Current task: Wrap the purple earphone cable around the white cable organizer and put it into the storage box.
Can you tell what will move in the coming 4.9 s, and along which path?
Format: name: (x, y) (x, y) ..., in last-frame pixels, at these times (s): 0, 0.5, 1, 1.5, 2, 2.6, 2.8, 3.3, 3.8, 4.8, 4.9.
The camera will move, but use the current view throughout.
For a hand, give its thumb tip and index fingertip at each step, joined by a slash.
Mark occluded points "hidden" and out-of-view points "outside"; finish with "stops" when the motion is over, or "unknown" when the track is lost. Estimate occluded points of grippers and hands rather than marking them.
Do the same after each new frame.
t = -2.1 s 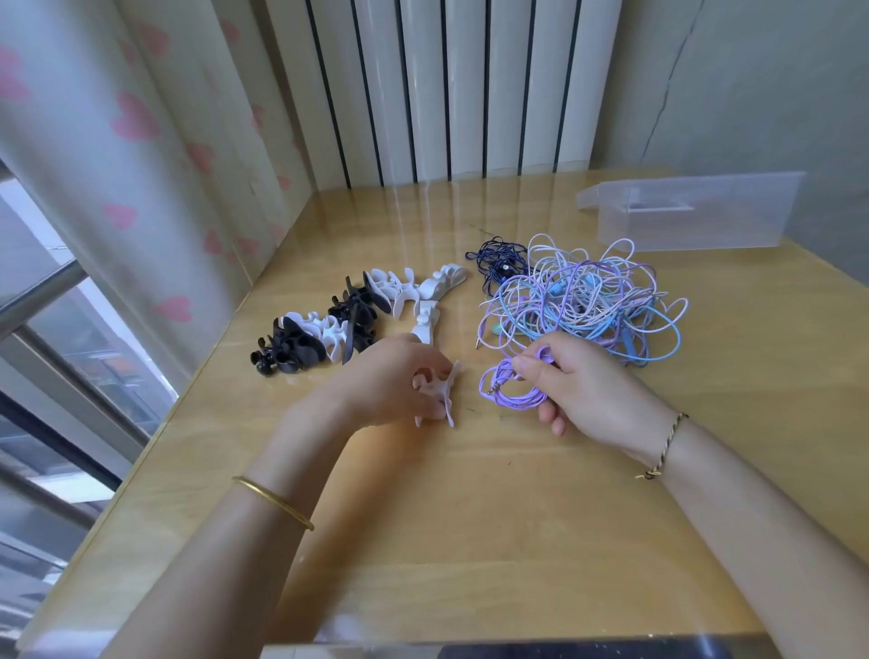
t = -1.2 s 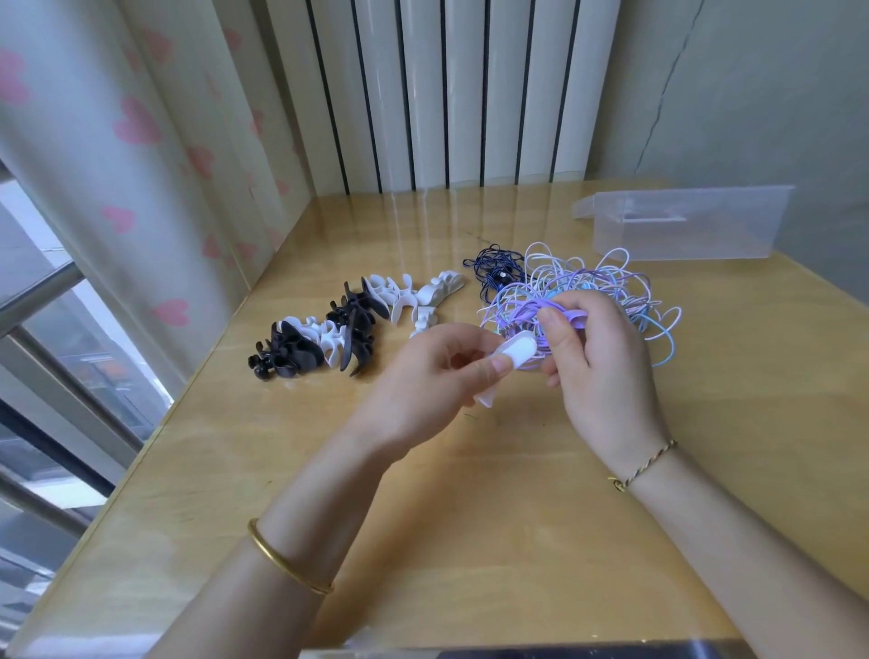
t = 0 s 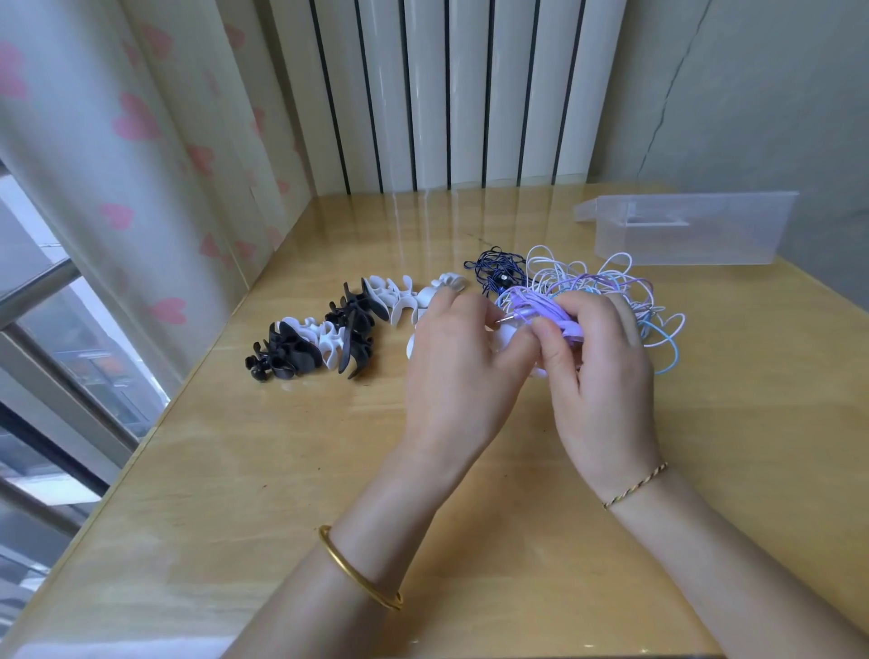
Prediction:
purple earphone cable: (540, 312) (557, 310) (555, 304) (568, 296) (565, 295) (560, 297) (537, 300) (510, 311) (526, 303) (538, 322) (542, 323)
white cable organizer: (513, 336) (521, 329) (519, 322) (530, 325) (526, 315) (533, 312) (522, 309) (520, 291) (528, 301) (538, 321) (544, 326)
left hand: (530, 319)/(505, 323) (542, 328)/(524, 317) (547, 313)/(527, 307) (571, 317)/(541, 313) (546, 309)/(525, 308) (567, 314)/(537, 301) (553, 320)/(519, 282) (515, 285)/(520, 286) (514, 286)/(529, 277) (555, 347)/(574, 281) (558, 352)/(579, 281)
right hand: (550, 312)/(550, 298) (560, 311)/(561, 296) (562, 305)/(567, 284) (577, 299)/(573, 283) (575, 296)/(580, 280) (570, 298)/(562, 273) (565, 315)/(545, 273) (560, 335)/(535, 296) (549, 327)/(566, 306) (580, 300)/(575, 291) (588, 294)/(579, 283)

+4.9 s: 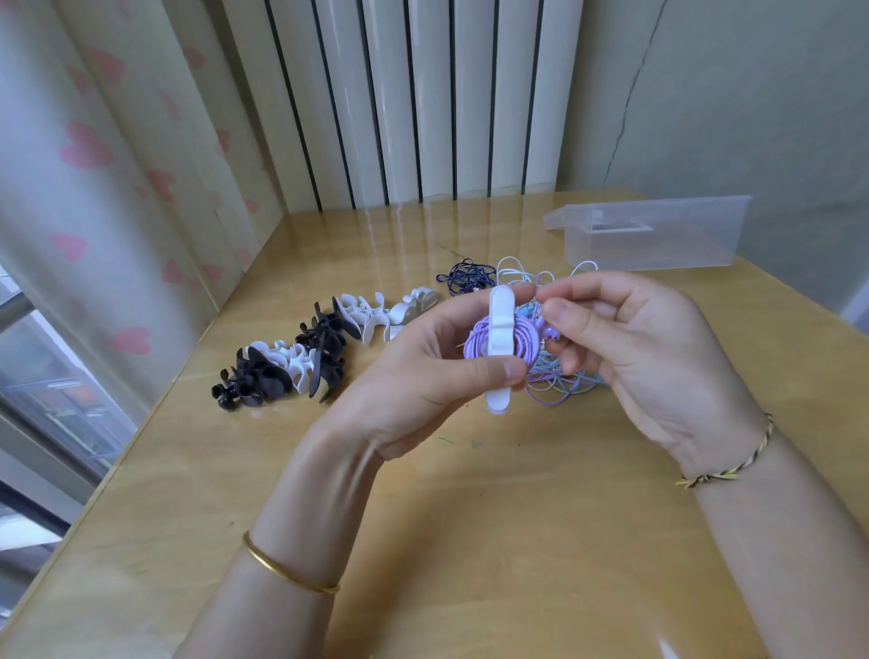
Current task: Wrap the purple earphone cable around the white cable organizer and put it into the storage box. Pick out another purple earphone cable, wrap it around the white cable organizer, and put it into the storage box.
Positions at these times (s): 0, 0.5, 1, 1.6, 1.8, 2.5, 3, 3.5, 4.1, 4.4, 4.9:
purple earphone cable: (506, 340) (534, 350) (589, 324) (687, 219) (707, 170) (619, 256) (611, 263) (613, 270) stops
white cable organizer: (501, 347) (523, 353) (590, 320) (689, 216) (709, 168) (621, 254) (612, 260) (615, 268) stops
left hand: (521, 369)/(540, 296) (541, 361)/(577, 326) (598, 340)/(623, 311) (693, 247)/(669, 164) (665, 160)/(642, 159) (586, 238)/(595, 244) (586, 238)/(596, 242) (588, 237)/(601, 239) (563, 217)/(572, 219) (547, 278)/(534, 285) (539, 296)/(543, 285)
right hand: (547, 309)/(539, 299) (560, 302)/(530, 293) (604, 280)/(584, 266) (706, 209)/(696, 195) (737, 165)/(730, 154) (632, 247)/(641, 240) (633, 270)/(631, 266) (635, 246)/(642, 265) (635, 191)/(633, 202) (611, 264)/(591, 263) (572, 275)/(574, 267)

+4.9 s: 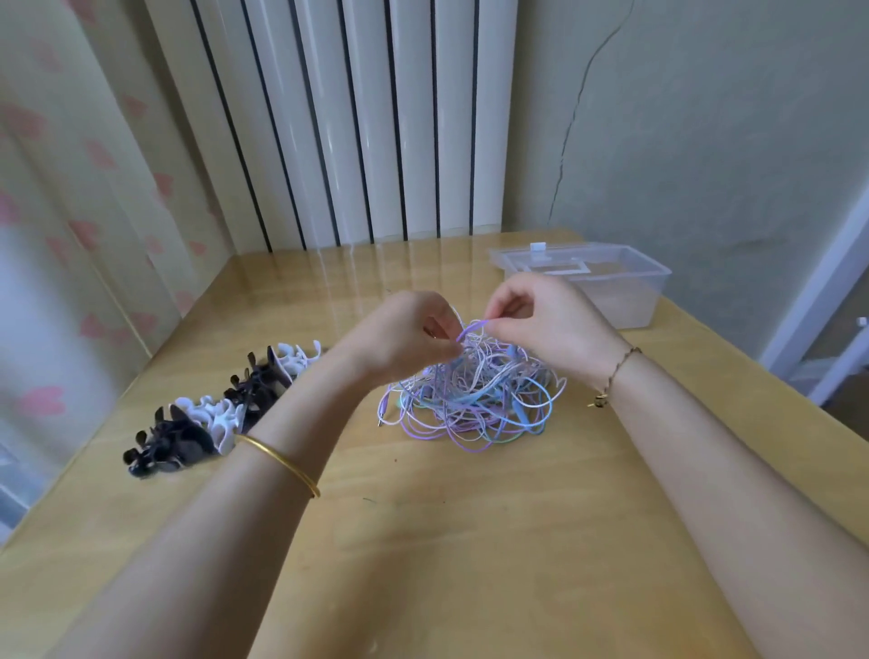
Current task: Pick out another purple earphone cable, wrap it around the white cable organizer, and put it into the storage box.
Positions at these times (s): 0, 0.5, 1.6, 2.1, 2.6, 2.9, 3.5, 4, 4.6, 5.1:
purple earphone cable: (474, 327) (511, 270) (570, 282) (657, 364) (556, 379) (558, 373) (600, 368) (625, 297) (611, 400) (595, 361)
tangled pile of pastel earphone cables: (472, 389) (472, 389) (472, 389) (472, 400) (473, 395) (475, 393) (470, 395) (473, 406) (464, 410) (478, 401)
left hand: (459, 351)/(461, 340) (446, 316)/(444, 317) (478, 258)/(484, 259) (501, 358)/(498, 350) (487, 332)/(478, 360) (474, 328)/(467, 356) (487, 310)/(492, 303) (514, 323)/(523, 308) (449, 319)/(457, 316) (550, 301)/(557, 279)
right hand: (490, 329)/(488, 323) (561, 261)/(571, 253) (584, 296)/(582, 324) (670, 306)/(678, 338) (561, 370)/(572, 389) (558, 378)/(562, 384) (561, 293)/(554, 296) (620, 198)/(617, 205) (566, 330)/(572, 344) (555, 235)/(552, 259)

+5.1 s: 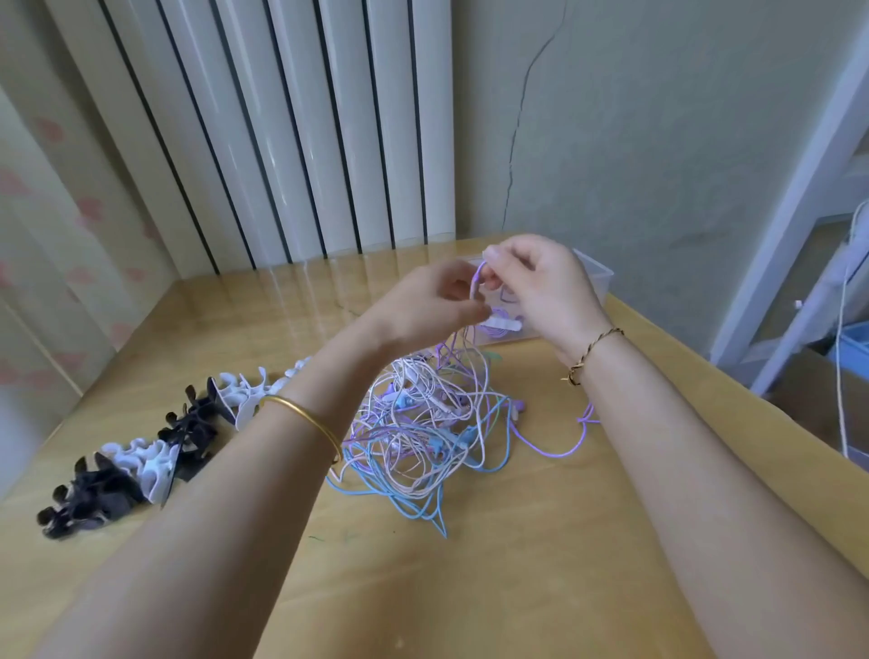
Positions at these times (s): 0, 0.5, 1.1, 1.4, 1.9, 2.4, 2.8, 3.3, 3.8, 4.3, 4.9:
purple earphone cable: (536, 374) (572, 384) (595, 429) (590, 395) (577, 352) (620, 390) (625, 448) (605, 521) (622, 481) (553, 455) (547, 451)
tangled pile of pastel earphone cables: (414, 428) (415, 438) (415, 437) (418, 438) (429, 451) stops
left hand: (488, 315)/(495, 292) (434, 366)/(435, 352) (406, 350)/(413, 345) (439, 344)/(453, 324) (507, 321)/(516, 333) (520, 260)/(545, 264) (549, 408)/(577, 430) (546, 589)/(526, 579) (527, 368)/(546, 356) (491, 354)/(515, 373) (445, 300)/(458, 298)
right hand: (488, 248)/(485, 273) (525, 257)/(542, 285) (545, 422)/(560, 414) (517, 313)/(524, 329) (501, 237)/(495, 247) (604, 329)/(623, 336) (608, 455)/(582, 392) (538, 455)/(558, 455) (594, 412)/(576, 407) (509, 336)/(494, 335) (467, 348)/(471, 371)

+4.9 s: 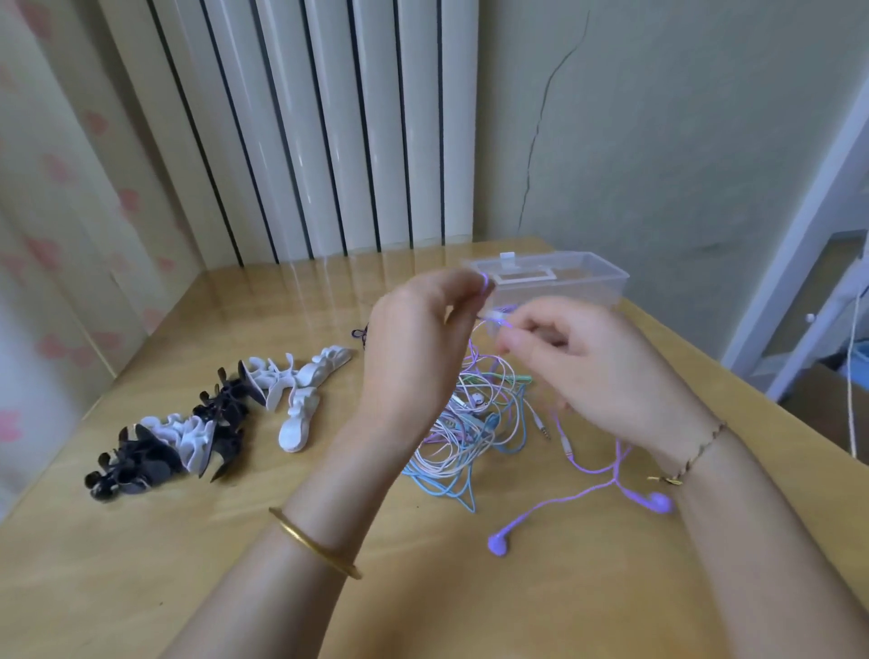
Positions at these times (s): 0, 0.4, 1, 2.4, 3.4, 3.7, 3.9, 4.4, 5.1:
purple earphone cable: (570, 428) (576, 420) (591, 420) (592, 425) (585, 421) (533, 334) (500, 324) (475, 314) (502, 310)
left hand: (478, 287)/(490, 286) (518, 306)/(542, 318) (515, 310)/(501, 332) (520, 270)/(552, 300) (533, 303)/(521, 350) (455, 261)/(449, 265) (423, 236)/(430, 235) (447, 235)/(471, 248) (474, 238)/(496, 254)
right hand: (499, 330)/(501, 353) (535, 290)/(522, 302) (553, 296)/(547, 291) (551, 289)/(540, 318) (530, 314)/(542, 331) (547, 322)/(533, 339) (545, 335)/(543, 340) (589, 326)/(554, 311) (520, 320)/(506, 351)

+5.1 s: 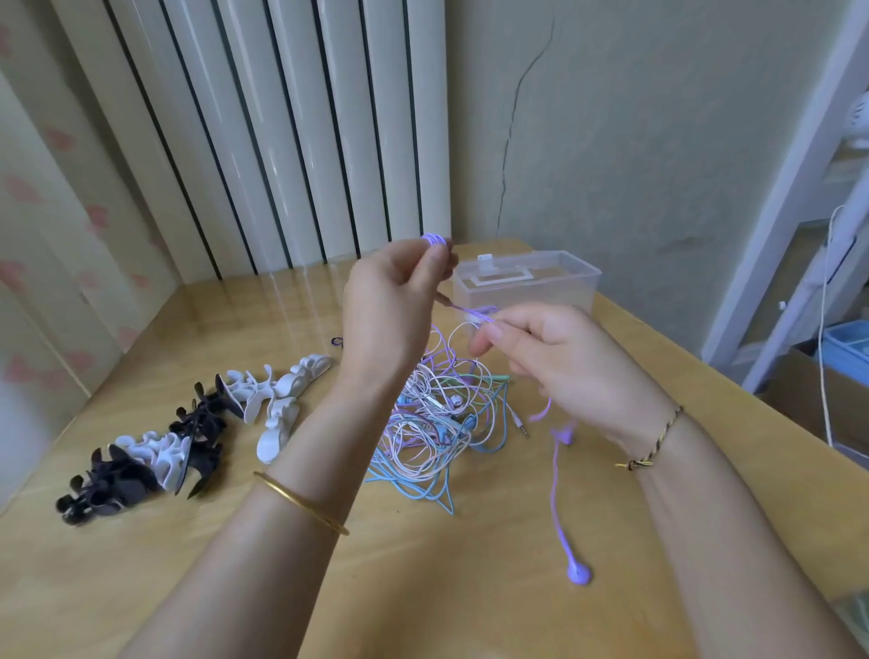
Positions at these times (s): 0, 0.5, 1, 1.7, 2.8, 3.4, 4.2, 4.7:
purple earphone cable: (468, 312) (482, 319) (494, 322) (496, 319) (245, 350) (255, 351) (284, 352) (282, 377)
white cable organizer: (277, 428) (277, 428) (277, 428) (277, 428) (277, 428) (277, 428) (287, 408) (308, 472)
left hand: (438, 243)/(460, 258) (472, 266)/(501, 299) (481, 300)/(495, 335) (482, 308)/(481, 337) (241, 320)/(252, 344) (202, 316)/(216, 346) (278, 418)/(271, 401) (289, 495)/(312, 444)
right hand: (486, 322)/(472, 352) (519, 297)/(508, 321) (506, 296)/(502, 323) (493, 329)/(491, 348) (261, 341)/(229, 349) (267, 346)/(243, 355) (301, 324)/(291, 335) (297, 349)/(289, 355)

